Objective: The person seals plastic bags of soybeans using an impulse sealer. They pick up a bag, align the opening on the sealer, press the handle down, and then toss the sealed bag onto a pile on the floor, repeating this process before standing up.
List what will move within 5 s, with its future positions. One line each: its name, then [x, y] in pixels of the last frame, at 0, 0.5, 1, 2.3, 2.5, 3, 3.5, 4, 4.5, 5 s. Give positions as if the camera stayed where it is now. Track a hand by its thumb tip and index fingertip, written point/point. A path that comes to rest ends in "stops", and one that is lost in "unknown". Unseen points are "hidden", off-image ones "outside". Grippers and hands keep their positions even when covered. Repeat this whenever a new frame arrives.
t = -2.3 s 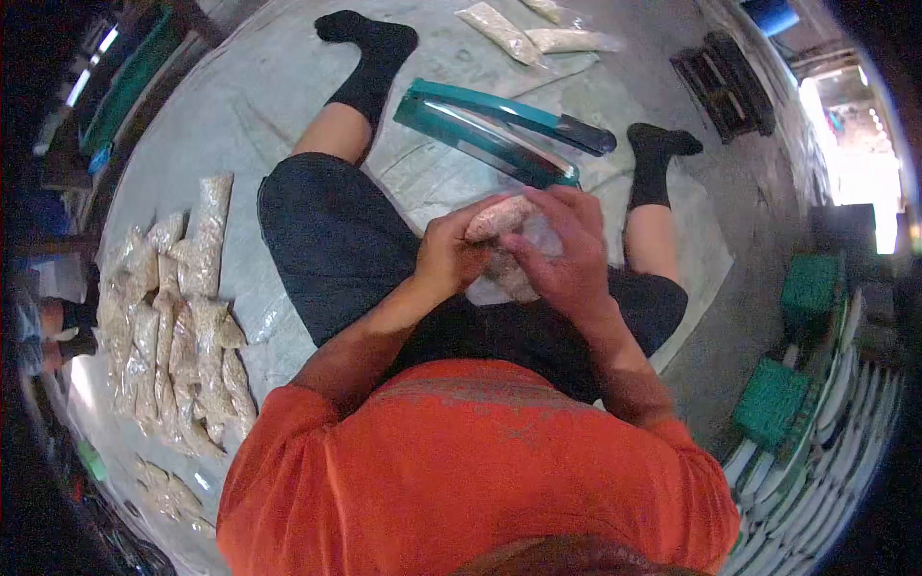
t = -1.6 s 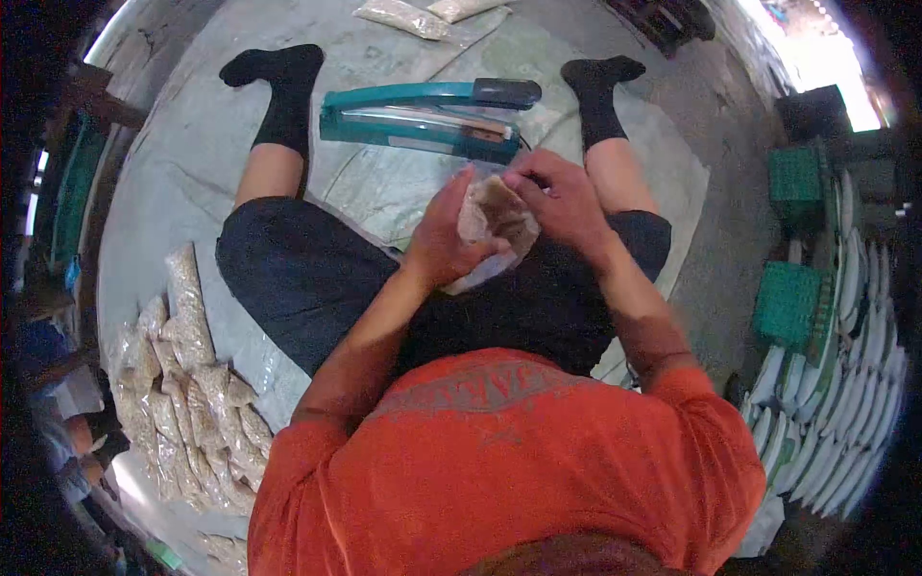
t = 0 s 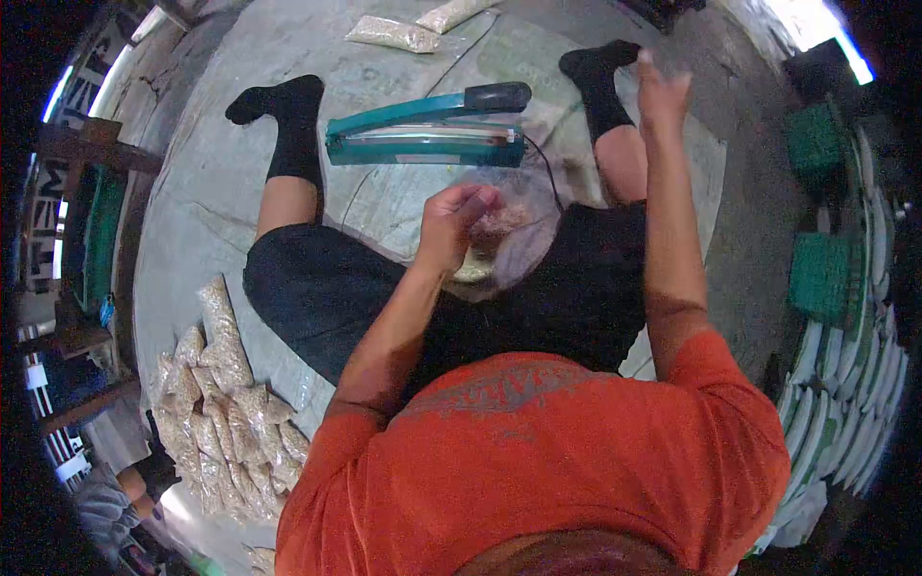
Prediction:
clear plastic bag of soybeans: [496, 228] [503, 220] [409, 224] [161, 400] hidden hidden hidden hidden hidden hidden
clear plastic bag of soybeans: [395, 35] [395, 35] [395, 35] [395, 35] [395, 35] [558, 15] [513, 222] [470, 238] [475, 228] [472, 227]
left hand: [485, 190]/[494, 192] [478, 188]/[493, 189] [322, 191]/[360, 163] [180, 384]/[150, 394] [253, 244]/[254, 238] [400, 231]/[396, 215] [500, 206]/[496, 196] [429, 214]/[434, 208] [440, 199]/[430, 209] [433, 197]/[431, 196]
right hand: [648, 52]/[666, 61] [555, 187]/[562, 187] [465, 261]/[460, 248] [504, 42]/[500, 56] [451, 50]/[442, 67] outside [528, 194]/[534, 192] [495, 213]/[492, 202] [510, 185]/[502, 182] [517, 174]/[514, 173]

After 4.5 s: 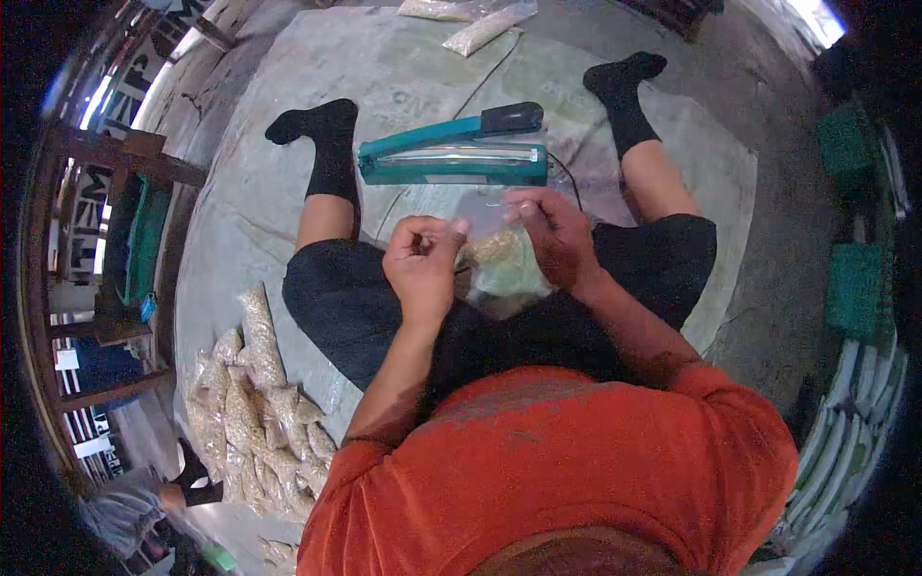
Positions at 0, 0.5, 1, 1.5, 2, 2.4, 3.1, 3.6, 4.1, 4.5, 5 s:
clear plastic bag of soybeans: [493, 246] [490, 245] [495, 243] [501, 243] [501, 244] [501, 241] [465, 240] [458, 230] [461, 232] [469, 230] [470, 226]
left hand: [452, 219]/[443, 228] [445, 217]/[444, 215] [451, 223]/[450, 223] [452, 225]/[448, 222] [457, 221]/[454, 222] [476, 230]/[489, 222] [444, 168]/[461, 173] [438, 158]/[454, 161] [435, 162]/[455, 165] [447, 168]/[468, 171] [447, 166]/[462, 166]
right hand: [516, 204]/[512, 201] [524, 193]/[524, 192] [536, 210]/[541, 199] [531, 207]/[538, 198] [535, 200]/[530, 202] [536, 196]/[538, 195] [452, 273]/[447, 241] [453, 255]/[445, 241] [467, 226]/[473, 224] [496, 155]/[491, 159] [494, 144]/[496, 147]

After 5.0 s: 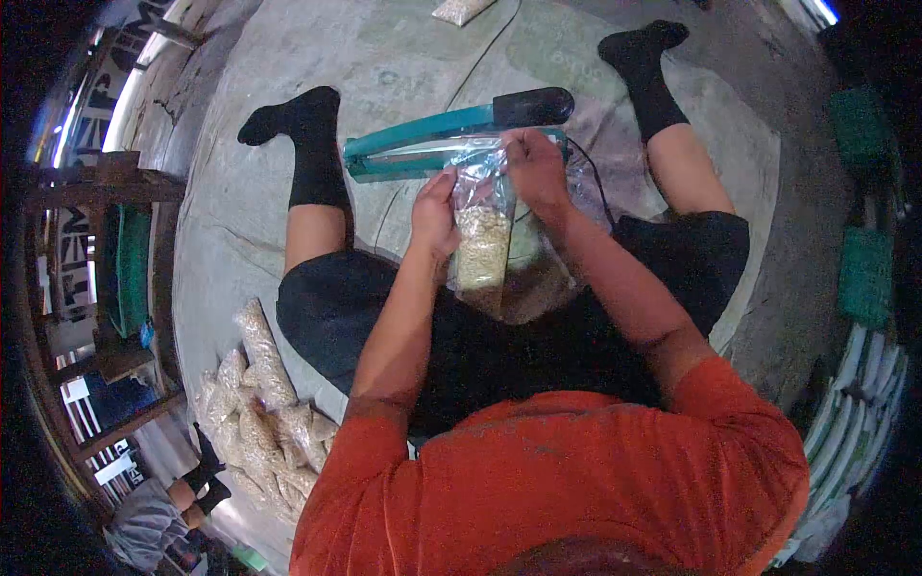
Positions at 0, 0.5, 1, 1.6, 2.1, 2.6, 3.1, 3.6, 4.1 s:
clear plastic bag of soybeans: [481, 228] [482, 228] [486, 225] [485, 221] [469, 221] [471, 225] [467, 226] stops
right hand: [507, 134]/[508, 137] [508, 161]/[506, 159] [512, 136]/[513, 141] [504, 207]/[517, 196] [464, 250]/[463, 225] [468, 247]/[469, 226] [485, 85]/[512, 60] [473, 77]/[499, 52] [491, 90]/[512, 83]

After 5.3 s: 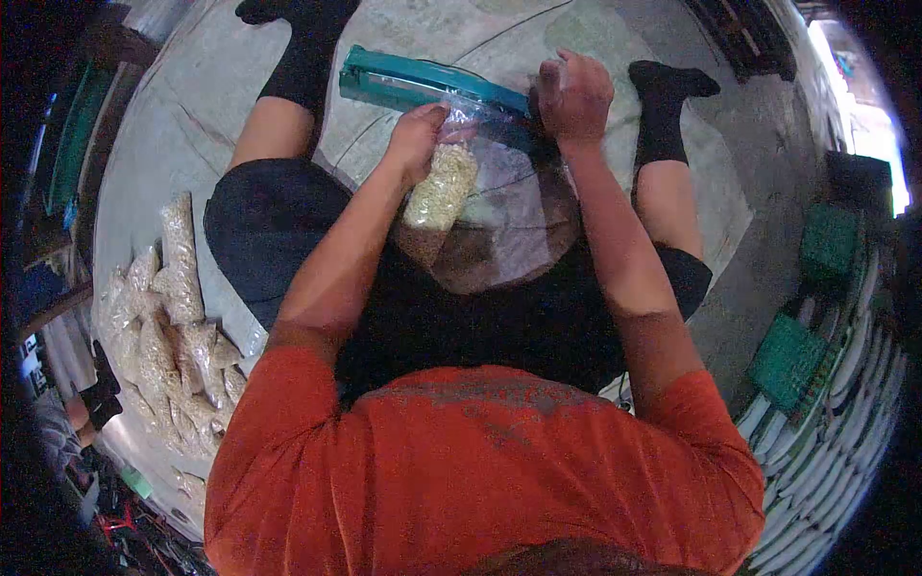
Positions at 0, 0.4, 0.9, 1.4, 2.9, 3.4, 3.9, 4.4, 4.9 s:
clear plastic bag of soybeans: [445, 179] [443, 180] [443, 180] [437, 185] [484, 221] [443, 256] [422, 236] [73, 431] hidden
left hand: [446, 99]/[463, 106] [445, 99]/[464, 106] [446, 101]/[463, 108] [449, 98]/[463, 103] [457, 145]/[495, 162] [372, 181]/[422, 176] [346, 178]/[361, 156] unknown
right hand: [543, 58]/[562, 49] [536, 59]/[562, 49] [534, 60]/[559, 55] [521, 28]/[561, 28] [458, 262]/[460, 205] [456, 291]/[463, 271] [508, 303]/[509, 268] [610, 149]/[617, 145] outside

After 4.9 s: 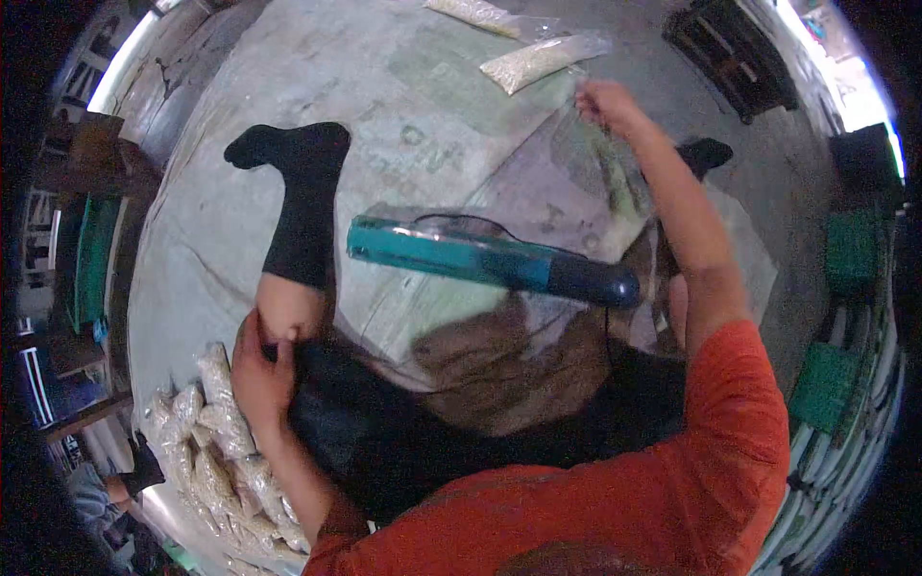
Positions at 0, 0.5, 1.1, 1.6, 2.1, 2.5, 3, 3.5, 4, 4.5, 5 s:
clear plastic bag of soybeans: [537, 62] [569, 46] [600, 464] [555, 481] [566, 492] [554, 533] [492, 525] [509, 495] [525, 478] [540, 456] [547, 453]
left hand: [289, 327]/[255, 306] [291, 298]/[252, 284] [582, 444]/[571, 407] [549, 481]/[536, 456] [547, 527]/[552, 523] [519, 538]/[496, 536] [467, 531]/[448, 522] [488, 490]/[484, 475] [470, 461]/[468, 451] [501, 450]/[488, 449] [500, 452]/[497, 444]
right hand: [580, 78]/[578, 90] [635, 33]/[638, 33] [643, 417]/[649, 410] [576, 436]/[578, 423] [584, 446]/[589, 434] [582, 460]/[585, 453] [531, 481]/[538, 470] [557, 446]/[556, 444] [565, 447]/[576, 436] [573, 444]/[566, 430] [588, 438]/[584, 421]

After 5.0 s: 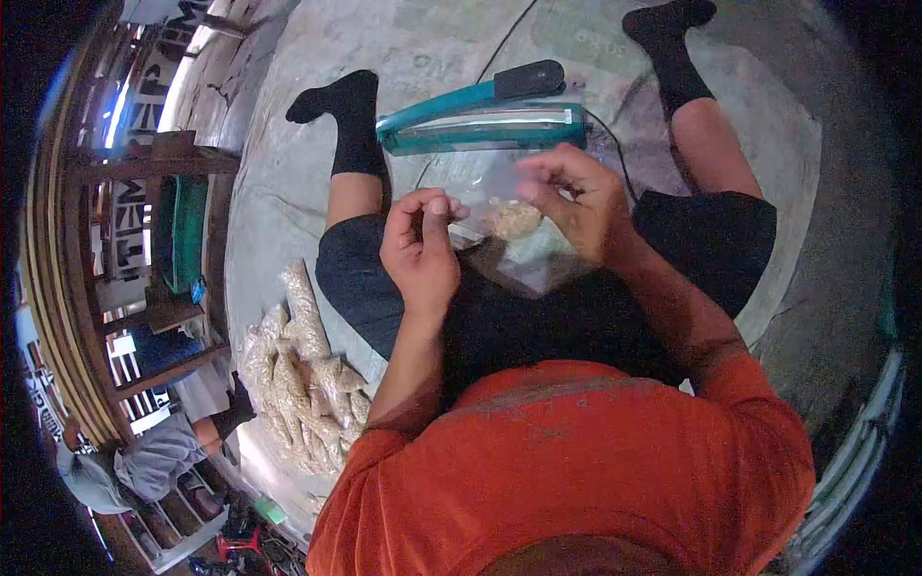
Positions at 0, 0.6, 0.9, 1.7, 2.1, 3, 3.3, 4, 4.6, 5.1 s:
clear plastic bag of soybeans: [503, 215] [501, 211] [507, 218] [509, 204] [509, 196] [495, 210] [490, 210] [484, 196] stops
left hand: [441, 195]/[442, 192] [445, 195]/[447, 187] [453, 196]/[457, 189] [462, 182]/[469, 173] [457, 172]/[466, 167] [451, 166]/[482, 148] [459, 150]/[483, 148] [460, 134]/[480, 138] stops
right hand: [528, 183]/[530, 177] [539, 185]/[551, 174] [533, 181]/[532, 175] [545, 167]/[546, 159] [553, 163]/[563, 153] [510, 253]/[502, 209] [491, 265]/[489, 234] [480, 245]/[476, 219] [492, 233]/[496, 214] [451, 40]/[471, 17]

